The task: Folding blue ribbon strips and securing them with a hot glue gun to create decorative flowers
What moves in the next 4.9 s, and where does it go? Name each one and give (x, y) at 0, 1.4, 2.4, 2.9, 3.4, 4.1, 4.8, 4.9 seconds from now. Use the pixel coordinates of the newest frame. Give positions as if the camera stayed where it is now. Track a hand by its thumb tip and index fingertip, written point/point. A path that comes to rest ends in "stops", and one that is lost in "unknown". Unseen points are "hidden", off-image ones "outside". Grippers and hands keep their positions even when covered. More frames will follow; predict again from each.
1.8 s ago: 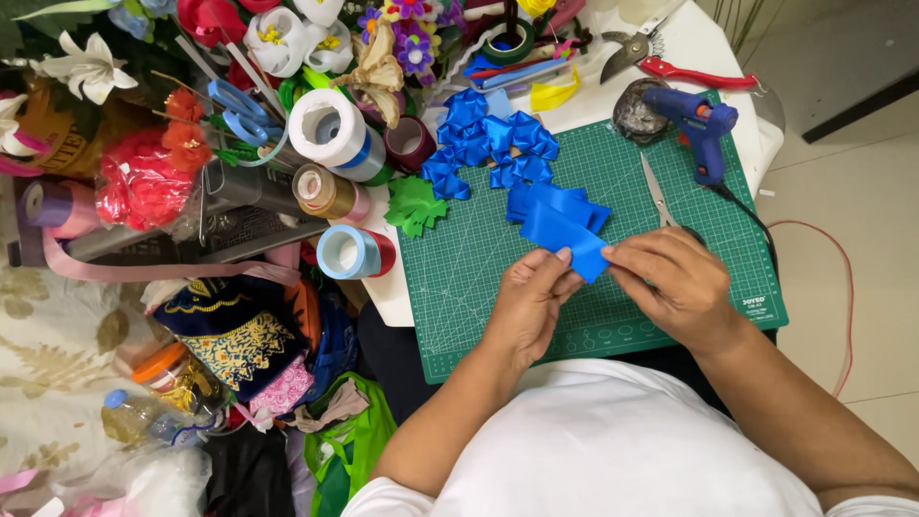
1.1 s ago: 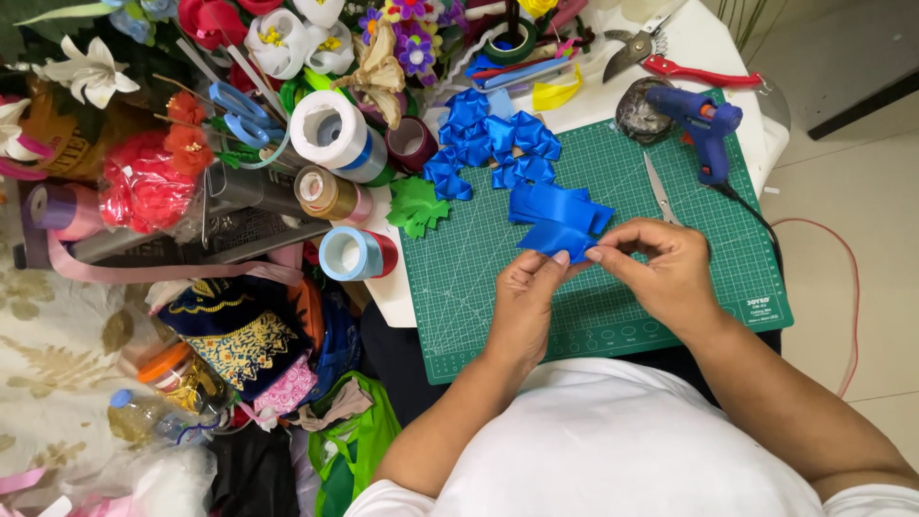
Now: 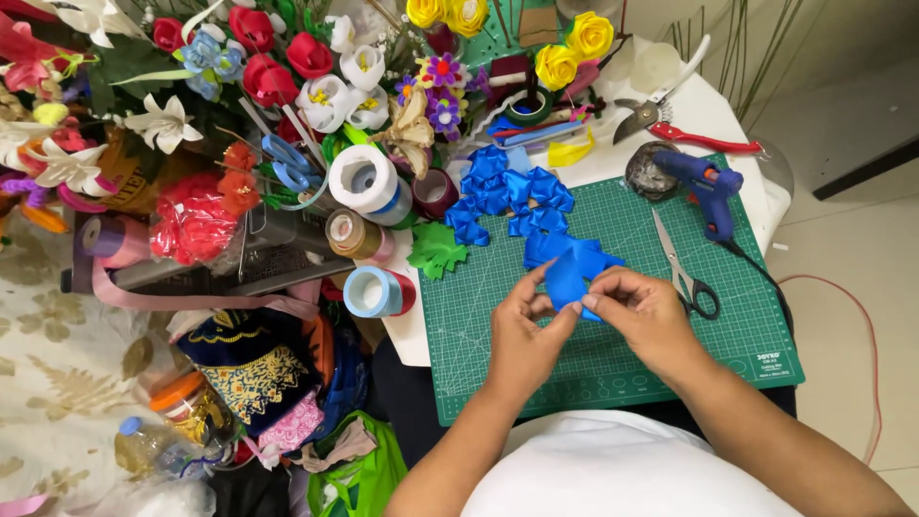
blue satin ribbon strip: (567, 279) (575, 327) (570, 324) (571, 306) (558, 293) (513, 277) (532, 275) (532, 275)
blue hot glue gun: (705, 180) (705, 180) (705, 180) (705, 180) (705, 180) (708, 207) (633, 329) (632, 329)
left hand: (580, 310)/(559, 262) (567, 315)/(552, 261) (570, 312)/(545, 247) (571, 294)/(542, 251) (556, 312)/(523, 272) (512, 291)/(510, 290) (534, 291)/(525, 281) (537, 292)/(526, 280)
right hand: (584, 300)/(584, 298) (608, 318)/(595, 321) (595, 324)/(584, 324) (576, 314)/(575, 309) (612, 313)/(607, 269) (688, 228)/(694, 216) (620, 341)/(623, 333) (621, 339)/(627, 333)

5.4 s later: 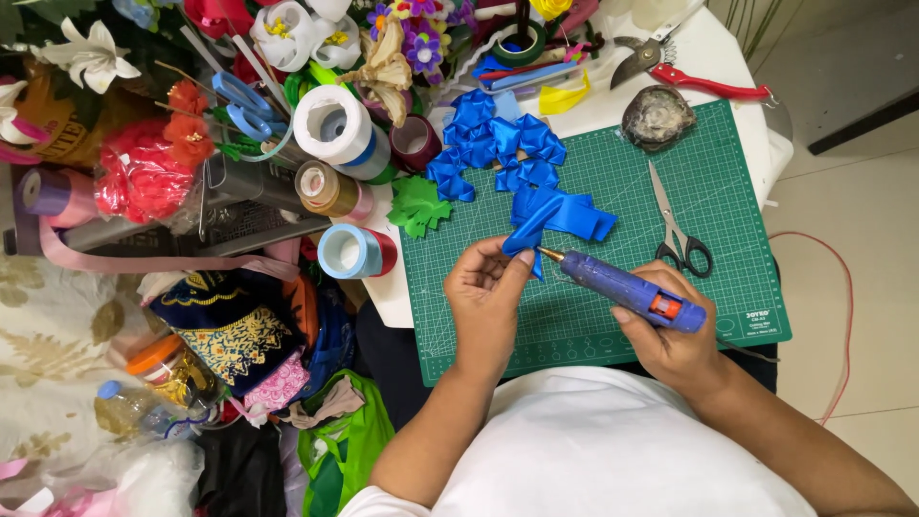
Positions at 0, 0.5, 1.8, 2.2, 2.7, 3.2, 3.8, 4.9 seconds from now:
blue satin ribbon strip: (527, 233) (527, 234) (535, 237) (530, 237) (524, 235) (543, 237) (552, 243) (548, 252)
blue hot glue gun: (633, 290) (633, 290) (652, 279) (661, 228) (702, 127) (712, 135) stops
left hand: (533, 251)/(523, 240) (533, 252)/(523, 240) (539, 257)/(531, 245) (531, 256)/(521, 245) (527, 254)/(520, 246) (549, 254)/(542, 244) (558, 262)/(548, 252) (550, 273)/(533, 245)
right hand: (617, 298)/(622, 296) (619, 297)/(622, 295) (633, 289)/(637, 287) (641, 251)/(657, 245) (682, 148)/(717, 121) (614, 259)/(630, 248) (567, 271)/(572, 267) (557, 268)/(559, 272)

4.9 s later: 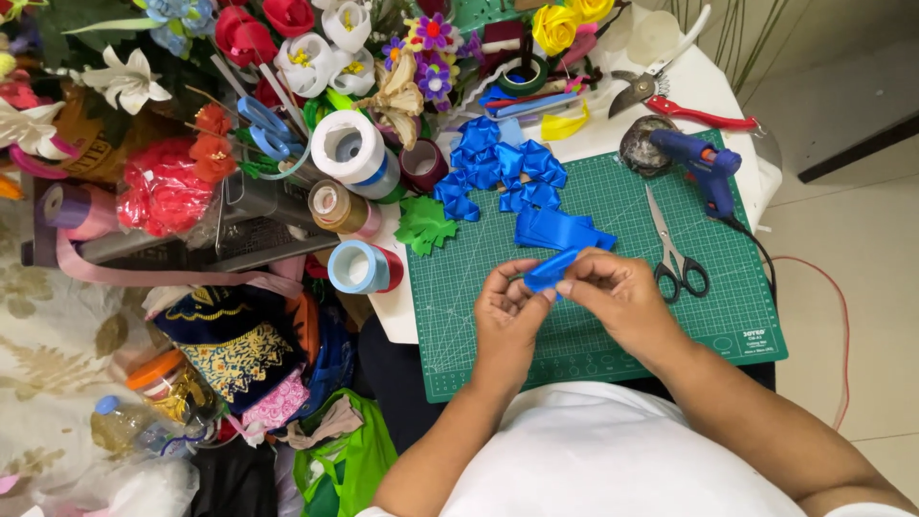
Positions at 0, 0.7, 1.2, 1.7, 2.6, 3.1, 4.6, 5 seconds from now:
blue satin ribbon strip: (550, 270) (564, 297) (557, 310) (555, 309) (546, 295) (498, 240) hidden hidden
stack of blue ribbon strips: (563, 231) (563, 231) (563, 231) (563, 231) (563, 231) (563, 231) (556, 238) (588, 297)
left hand: (553, 289)/(536, 263) (559, 295)/(540, 253) (553, 291)/(529, 246) (547, 290)/(522, 248) (557, 309)/(506, 244) (515, 247)/(477, 198) (535, 231)/(511, 200) (538, 264)/(531, 232)
right hand: (559, 285)/(561, 289) (572, 282)/(574, 251) (572, 290)/(564, 278) (580, 295)/(554, 288) (561, 290)/(561, 295) (627, 267)/(644, 229) (592, 232)/(591, 230) (627, 238)/(637, 230)

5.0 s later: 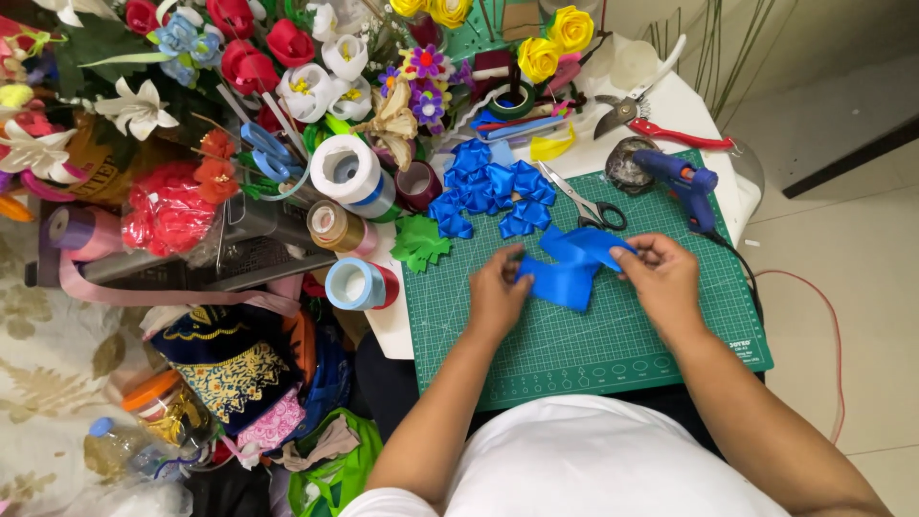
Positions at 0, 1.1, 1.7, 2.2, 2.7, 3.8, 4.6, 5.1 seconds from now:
blue hot glue gun: (684, 178) (684, 178) (684, 178) (678, 179) (673, 295) (638, 315) (637, 306) (625, 325)
blue satin ribbon strip: (556, 283) (528, 345) (527, 341) (515, 315) (527, 310) (551, 324) (535, 309) (497, 267)
blue satin ribbon strip: (600, 246) (557, 258) hidden hidden hidden hidden hidden hidden
left hand: (530, 278)/(523, 247) (529, 338)/(521, 344) (530, 336)/(524, 331) (521, 317)/(485, 309) (534, 316)/(516, 279) (556, 329)/(540, 292) (540, 312)/(523, 280) (509, 281)/(474, 243)
right hand: (614, 252)/(623, 244) (574, 267)/(579, 258) (687, 249)/(682, 250) (660, 204)/(679, 178) (661, 319)/(658, 303) (628, 333)/(630, 326) (629, 328)/(636, 306) (620, 347)/(624, 327)

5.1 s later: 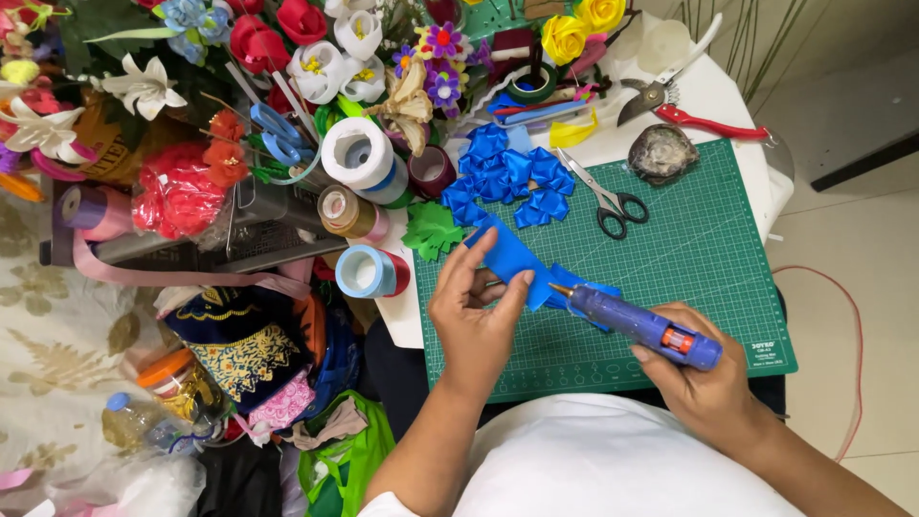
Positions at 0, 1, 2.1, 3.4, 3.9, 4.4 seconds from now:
blue hot glue gun: (645, 326) (645, 324) (710, 173) stops
blue satin ribbon strip: (513, 261) (507, 261) (558, 328) (577, 284) (564, 275) (556, 277)
left hand: (525, 276)/(490, 236) (522, 277)/(485, 239) (556, 350)/(541, 323) (574, 295)/(578, 300) (567, 289)/(574, 297) (556, 286)/(564, 271)
right hand: (638, 348)/(642, 326) (638, 345)/(651, 336) (752, 207)/(808, 176) (604, 323)/(605, 323) (599, 294)/(607, 290) (581, 288)/(591, 286)

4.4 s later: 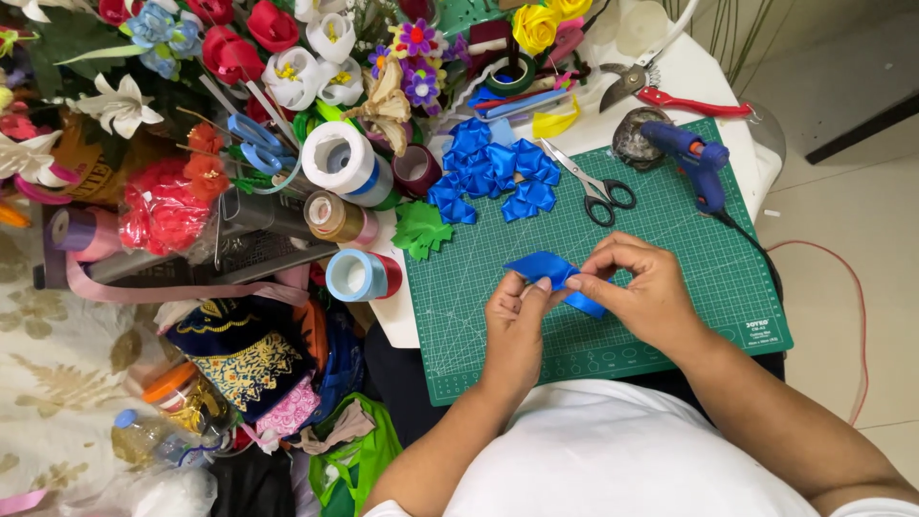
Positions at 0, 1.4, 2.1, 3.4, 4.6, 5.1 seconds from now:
blue satin ribbon strip: (546, 270) (556, 289) (561, 296) (560, 297) (567, 281) (522, 262)
left hand: (546, 279)/(553, 263) (562, 315)/(541, 251) (547, 289)/(534, 247) (567, 299)/(527, 236) (564, 300)/(508, 244) (516, 276)/(485, 240)
right hand: (571, 279)/(581, 277) (561, 294)/(563, 247) (585, 273)/(573, 270) (583, 306)/(578, 280) (586, 284)/(586, 284) (726, 214)/(748, 197)

